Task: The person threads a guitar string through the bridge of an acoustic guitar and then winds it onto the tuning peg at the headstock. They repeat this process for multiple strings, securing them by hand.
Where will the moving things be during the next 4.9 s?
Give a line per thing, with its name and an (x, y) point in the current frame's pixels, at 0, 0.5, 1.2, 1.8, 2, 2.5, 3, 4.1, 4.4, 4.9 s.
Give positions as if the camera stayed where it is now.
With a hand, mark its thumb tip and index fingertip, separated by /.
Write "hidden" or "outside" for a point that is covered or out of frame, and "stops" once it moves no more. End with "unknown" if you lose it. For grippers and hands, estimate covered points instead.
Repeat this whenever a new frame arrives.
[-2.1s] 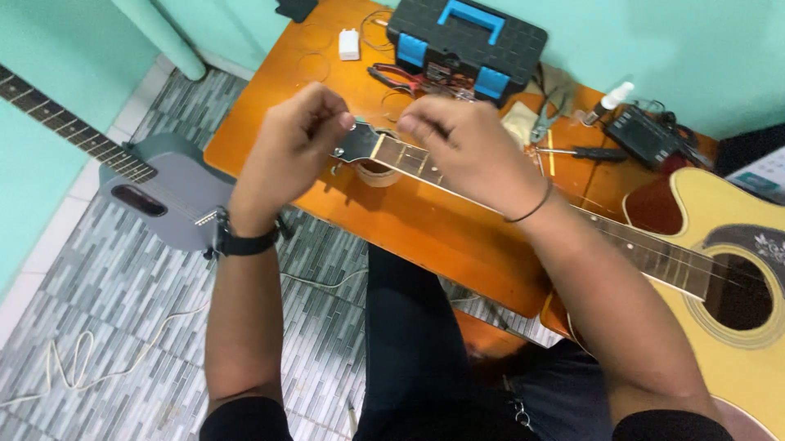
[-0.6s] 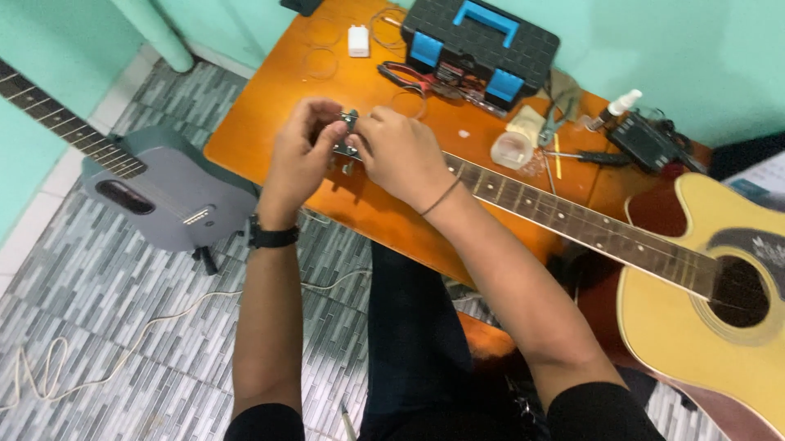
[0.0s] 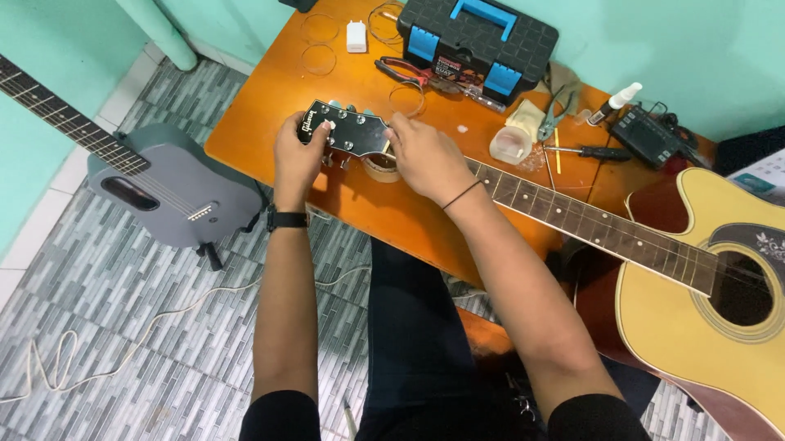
thin steel guitar string: (362, 130) (383, 139) (393, 169) (362, 161) (365, 162) (363, 139) (367, 134) (371, 131) (370, 135) (363, 127)
left hand: (329, 124)/(306, 115) (348, 139)/(323, 127) (395, 191)/(400, 177) (340, 145)/(338, 137) (339, 129)/(333, 121) (363, 147)/(357, 125) (369, 141)/(367, 127) (363, 145)/(361, 148) (370, 142)/(375, 140) (343, 134)/(342, 123)
right hand: (389, 134)/(393, 140) (413, 144)/(421, 158) (405, 169)/(394, 158) (387, 178)/(384, 179) (387, 187)/(393, 193) (367, 139)/(358, 131) (369, 129)/(363, 124) (376, 117)/(369, 116) (367, 132)/(366, 128) (377, 127)/(380, 127)

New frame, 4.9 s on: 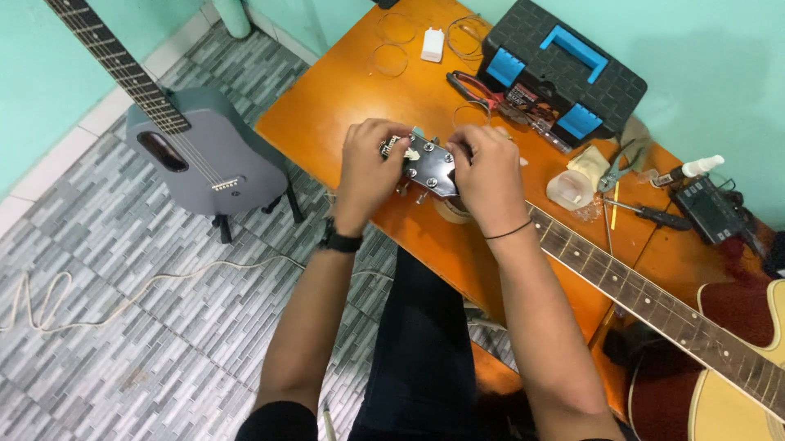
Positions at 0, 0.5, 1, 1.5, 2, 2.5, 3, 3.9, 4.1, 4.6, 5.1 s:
thin steel guitar string: (432, 141) (431, 150) (429, 154) (425, 147) (436, 146) (433, 145) (430, 144) (422, 133) (416, 131) (402, 127) (431, 118)
left hand: (409, 142)/(411, 132) (427, 154)/(430, 143) (425, 155)/(423, 154) (414, 148)/(415, 155) (423, 145)/(427, 141) (416, 148)/(422, 144) (417, 148)/(423, 142) (385, 115)/(405, 100) (372, 100)/(388, 88) (336, 79)/(343, 66) (407, 115)/(422, 108)
right hand: (447, 144)/(450, 144) (434, 154)/(441, 145) (438, 165)/(436, 163) (441, 167)/(444, 174) (445, 157)/(444, 155) (443, 157)/(441, 154) (441, 154)/(437, 153) (451, 157)/(439, 150) (451, 155)/(439, 148) (431, 157)/(437, 144) (436, 102)/(436, 112)

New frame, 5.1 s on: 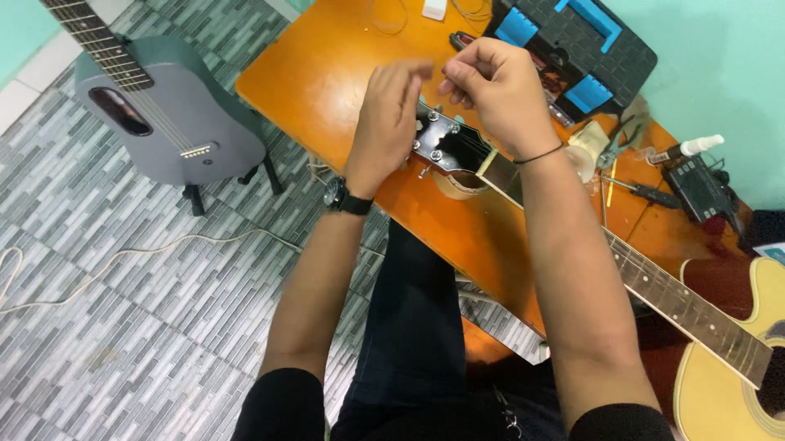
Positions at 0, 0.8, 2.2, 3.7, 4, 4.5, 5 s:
thin steel guitar string: (443, 83) (478, 139) (437, 113) stops
left hand: (419, 78)/(433, 71) (431, 95)/(438, 96) (434, 112)/(435, 92) (430, 105)/(431, 96) stops
right hand: (449, 64)/(449, 76) (526, 179)/(520, 172) (430, 89)/(451, 116) (438, 113)/(430, 108) (438, 93)/(446, 110) (444, 110)/(454, 127) (425, 114)/(423, 107)

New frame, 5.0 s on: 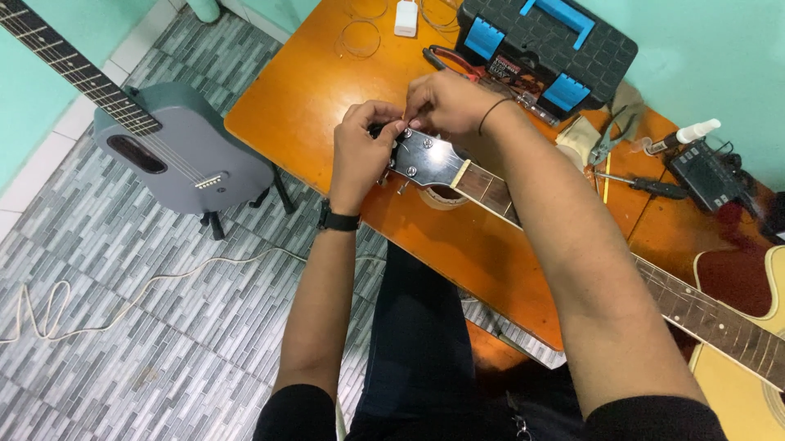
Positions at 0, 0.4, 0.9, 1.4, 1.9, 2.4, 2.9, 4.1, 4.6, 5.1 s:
right hand: (405, 129)/(403, 122) (414, 124)/(424, 128) (403, 122)/(408, 125) (417, 129)/(409, 130) (419, 120)/(415, 122) (414, 127)/(424, 131) (409, 127)/(401, 124) (401, 120)/(412, 121) (408, 126)/(410, 123) (406, 132)/(402, 127)

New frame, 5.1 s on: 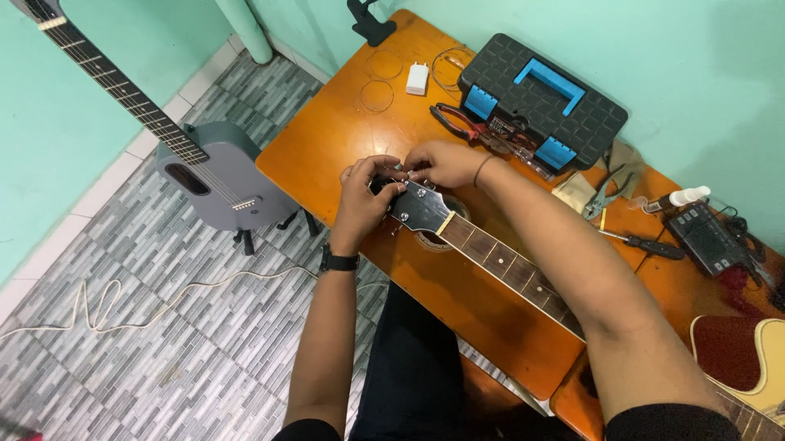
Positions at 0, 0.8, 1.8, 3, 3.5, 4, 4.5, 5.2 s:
left hand: (406, 187)/(397, 164) (407, 187)/(396, 166) (406, 187)/(396, 166) (403, 185)/(394, 168) (401, 186)/(397, 165) (407, 193)/(391, 160) (408, 195)/(395, 172) (401, 190)/(403, 189)
right hand: (407, 180)/(405, 175) (405, 176)/(403, 175) (406, 176)/(405, 173) (413, 171)/(413, 166) (406, 176)/(405, 175) (405, 171)/(417, 177) (412, 175)/(420, 181) (408, 153)/(401, 166)

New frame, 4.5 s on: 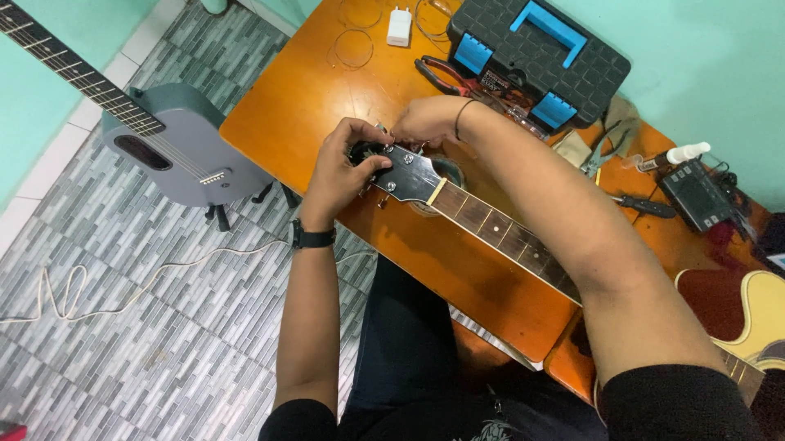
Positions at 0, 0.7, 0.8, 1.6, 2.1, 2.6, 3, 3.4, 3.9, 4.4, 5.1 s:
thin steel guitar string: (390, 149) (389, 139) (388, 138) (383, 134) (399, 143) (392, 143) (387, 143) stops
left hand: (395, 161)/(380, 136) (387, 157)/(389, 155) (385, 151)/(389, 155) (377, 149)/(381, 139) (395, 156)/(394, 142) (387, 139)/(384, 139) (384, 138)/(382, 136) (385, 138)/(380, 140) (377, 138)/(375, 139) stops
right hand: (397, 138)/(405, 144) (393, 114)/(386, 129) (388, 104)/(386, 120) (394, 101)/(387, 116) (386, 96)/(382, 111) (385, 117)/(392, 117) (414, 142)/(424, 157) (404, 142)/(423, 153) (406, 139)/(405, 143) (389, 140)/(405, 151) (380, 132)/(406, 140)

